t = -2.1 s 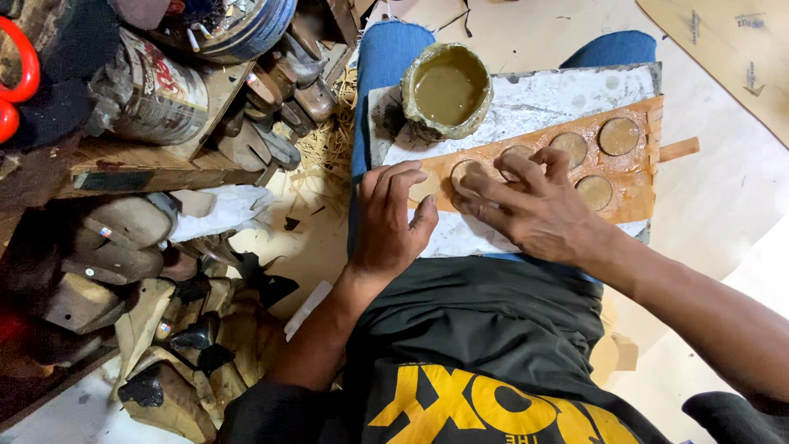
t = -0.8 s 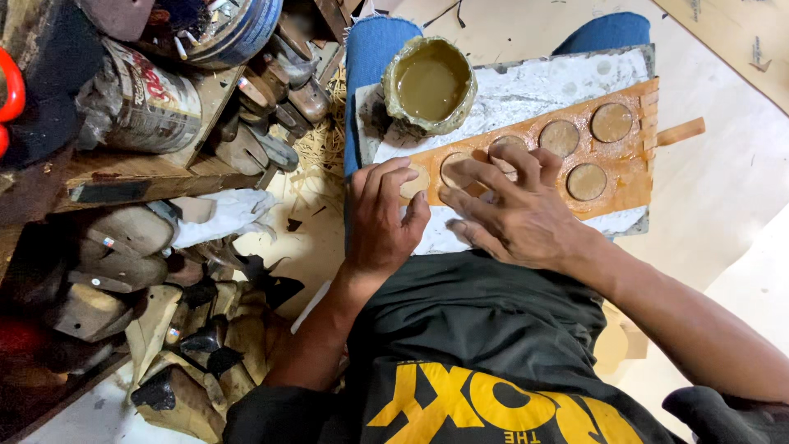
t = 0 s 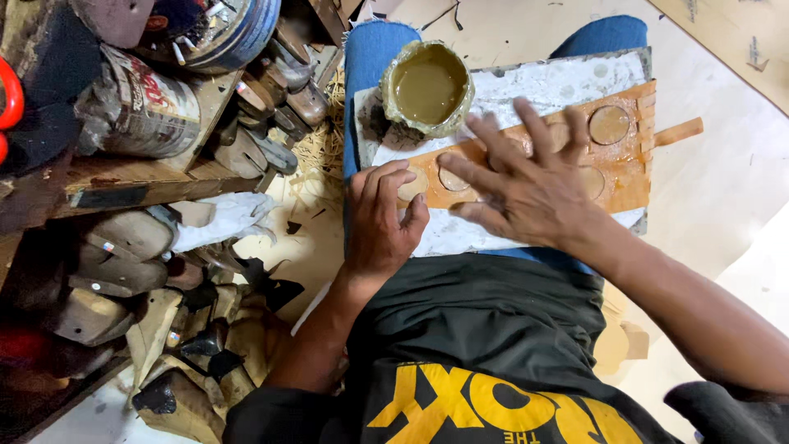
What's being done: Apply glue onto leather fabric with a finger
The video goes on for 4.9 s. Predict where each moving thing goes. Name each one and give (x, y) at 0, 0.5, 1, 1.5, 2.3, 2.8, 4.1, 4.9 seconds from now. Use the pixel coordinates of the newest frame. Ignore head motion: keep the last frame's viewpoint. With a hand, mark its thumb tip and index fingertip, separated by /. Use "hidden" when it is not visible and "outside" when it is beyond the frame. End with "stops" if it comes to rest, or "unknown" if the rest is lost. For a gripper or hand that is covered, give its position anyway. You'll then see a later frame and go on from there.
tan leather strip with round discs: (579, 154) (582, 152) (579, 152) (584, 144) (560, 161) (521, 159) (537, 167) (531, 173)
left hand: (416, 196)/(411, 180) (417, 194)/(411, 179) (415, 192)/(409, 178) (416, 193)/(408, 178) (414, 198)/(407, 177) (413, 200)/(407, 189) (402, 208)/(397, 204) (388, 203)/(390, 185)
right hand: (453, 219)/(439, 156) (452, 212)/(433, 156) (439, 223)/(449, 149) (480, 217)/(481, 170) (445, 210)/(450, 152) (514, 175)/(509, 112) (452, 225)/(434, 179) (447, 223)/(422, 168)

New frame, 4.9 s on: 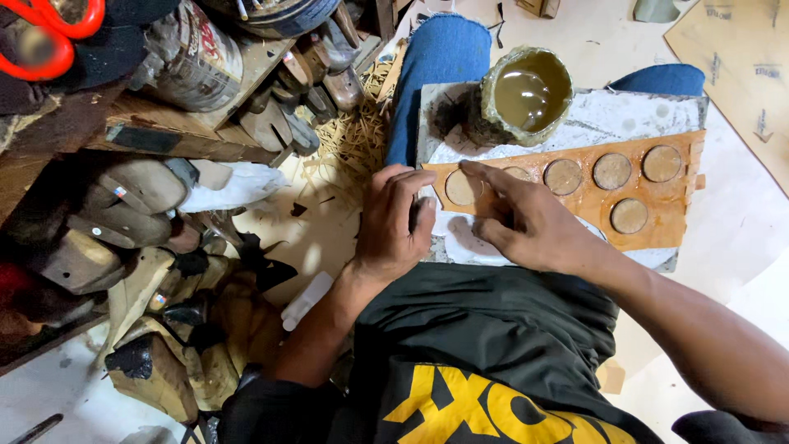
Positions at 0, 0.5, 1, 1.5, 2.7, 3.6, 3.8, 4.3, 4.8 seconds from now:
tan leather strip with round discs: (579, 191) (577, 186) (579, 186) (585, 188) (591, 187) (601, 180) (553, 184) (539, 184) (584, 183)
left hand: (428, 196)/(435, 179) (410, 187)/(431, 168) (411, 188)/(433, 178) (406, 187)/(427, 179) (400, 189)/(421, 173) (407, 186)/(430, 178) stops
right hand: (482, 226)/(464, 168) (472, 226)/(442, 189) (495, 238)/(476, 177) (462, 239)/(457, 180) (462, 236)/(455, 178) (515, 237)/(509, 213) (562, 152)/(542, 105) (546, 144)/(554, 92) (503, 216)/(497, 189)

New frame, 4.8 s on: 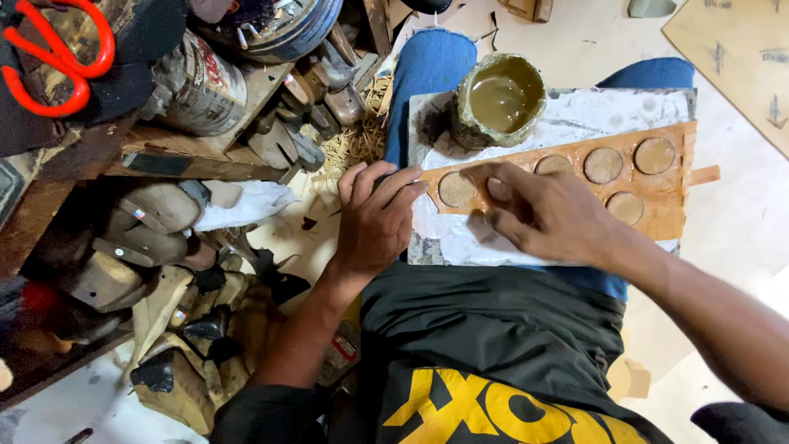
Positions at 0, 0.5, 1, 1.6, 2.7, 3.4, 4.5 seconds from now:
tan leather strip with round discs: (577, 179) (573, 181) (574, 180) (569, 181) (575, 181) (574, 183) (553, 172)
left hand: (406, 196)/(427, 185) (406, 192)/(426, 186) (404, 192)/(425, 184) (401, 193)/(425, 185) (397, 188)/(422, 184) (422, 188)/(419, 184) (415, 193)/(416, 181)
right hand: (499, 216)/(492, 189) (502, 242)/(477, 191) (469, 255)/(457, 212) (447, 227)/(438, 175) (476, 211)/(473, 175) (481, 252)/(478, 210) (603, 236)/(623, 187)

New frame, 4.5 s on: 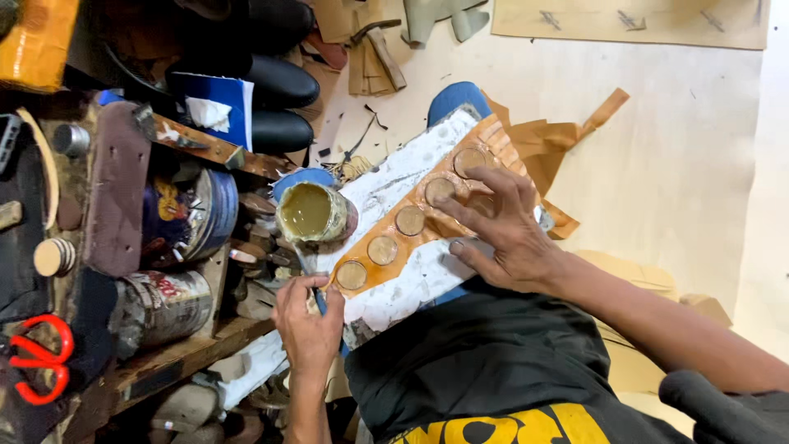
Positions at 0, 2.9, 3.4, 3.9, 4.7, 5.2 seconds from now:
tan leather strip with round discs: (425, 210) hidden hidden outside (354, 56) hidden
crusty glue cup: (313, 213) (330, 192) (346, 217) (352, 213) (348, 209) (348, 205)
right hand: (451, 249)/(435, 209) (359, 231)/(354, 116) (366, 238)/(365, 129) (372, 237)/(373, 129) (366, 234)/(368, 121) (361, 217)/(370, 129)

